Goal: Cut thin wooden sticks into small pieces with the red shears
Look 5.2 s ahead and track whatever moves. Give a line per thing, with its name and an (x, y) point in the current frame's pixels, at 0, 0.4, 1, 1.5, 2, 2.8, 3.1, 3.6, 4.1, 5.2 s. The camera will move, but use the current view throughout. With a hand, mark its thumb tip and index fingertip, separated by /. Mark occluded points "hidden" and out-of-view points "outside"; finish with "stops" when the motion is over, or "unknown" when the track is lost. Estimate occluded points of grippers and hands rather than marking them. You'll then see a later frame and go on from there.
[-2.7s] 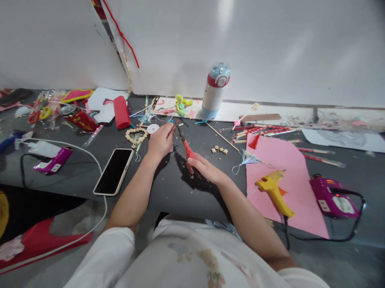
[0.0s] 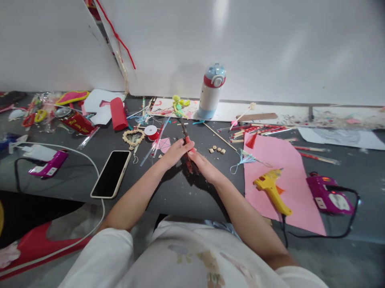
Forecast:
short thin wooden stick: (182, 125) (177, 126) (176, 127) (176, 127) (183, 124) (183, 124) (184, 124) (175, 127) stops
left hand: (194, 140)/(191, 145) (174, 130)/(173, 128) (170, 131)/(172, 135) (172, 128)/(172, 134) (195, 141)/(193, 144) (195, 142)/(192, 146) (190, 136)/(191, 144) (171, 130)/(173, 132) (171, 129)/(172, 134) (170, 129)/(172, 135)
right hand: (188, 150)/(187, 162) (185, 154)/(189, 165) (184, 158)/(188, 169) (184, 157)/(188, 168) (188, 151)/(190, 165) unknown

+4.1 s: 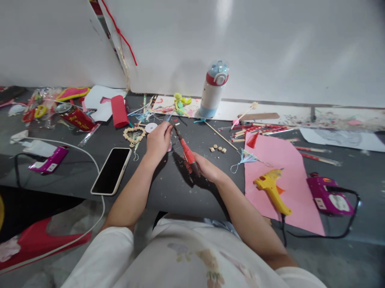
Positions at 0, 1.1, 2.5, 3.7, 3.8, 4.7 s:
left hand: (172, 127)/(173, 132) (171, 127)/(172, 133) (178, 127)/(178, 133) (198, 144)/(194, 145) (199, 142)/(193, 144) (171, 128)/(172, 126)

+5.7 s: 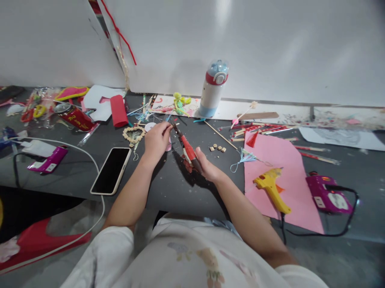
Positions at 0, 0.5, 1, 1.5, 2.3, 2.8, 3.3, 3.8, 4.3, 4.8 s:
left hand: (171, 127)/(172, 129) (178, 127)/(178, 131) (197, 142)/(191, 143) (197, 141)/(191, 143) (171, 127)/(173, 125) (172, 127)/(172, 127) (172, 127)/(173, 127) (172, 127)/(173, 128) (186, 131)/(185, 138) (199, 141)/(192, 147)

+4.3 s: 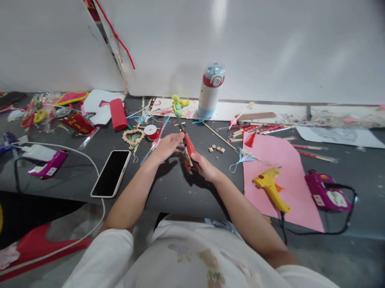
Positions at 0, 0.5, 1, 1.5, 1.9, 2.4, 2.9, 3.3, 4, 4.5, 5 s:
left hand: (185, 132)/(184, 140) (198, 143)/(191, 148) (197, 143)/(191, 148) (179, 129)/(179, 131) (171, 129)/(173, 127) (170, 128)/(171, 127) (172, 129)/(173, 128) (173, 129)/(174, 129) (180, 129)/(180, 134) (199, 145)/(192, 146) (198, 146)/(193, 146)
right hand: (189, 152)/(187, 161) (190, 152)/(185, 159) (190, 151)/(186, 160) (187, 152)/(186, 157) (184, 156)/(183, 161) (188, 157)/(183, 162) (186, 153)/(182, 161) (196, 146)/(183, 160) (194, 151)/(185, 158) stops

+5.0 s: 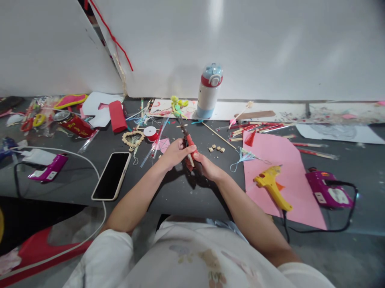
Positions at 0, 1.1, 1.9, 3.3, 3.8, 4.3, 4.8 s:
left hand: (199, 146)/(193, 147) (173, 131)/(174, 129) (171, 130)/(172, 131) (174, 132)/(175, 135) (192, 140)/(190, 142) (199, 146)/(192, 146) (198, 145)/(192, 146)

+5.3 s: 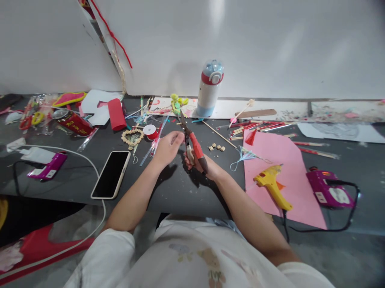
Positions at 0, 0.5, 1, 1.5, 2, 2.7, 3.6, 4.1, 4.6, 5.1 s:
left hand: (184, 134)/(184, 136) (172, 130)/(175, 127) (170, 130)/(175, 127) (174, 130)/(176, 128) (173, 130)/(176, 128) (174, 131)/(177, 130) (198, 145)/(192, 145) (198, 144)/(192, 144) (175, 130)/(174, 124) (172, 130)/(174, 128)
right hand: (188, 149)/(185, 156) (185, 154)/(183, 158) (186, 154)/(183, 161) (187, 153)/(184, 160) (187, 153)/(183, 158) (193, 153)/(184, 162) (190, 152)/(189, 164) (191, 152)/(189, 164) (191, 152)/(185, 163) (186, 155)/(183, 160)

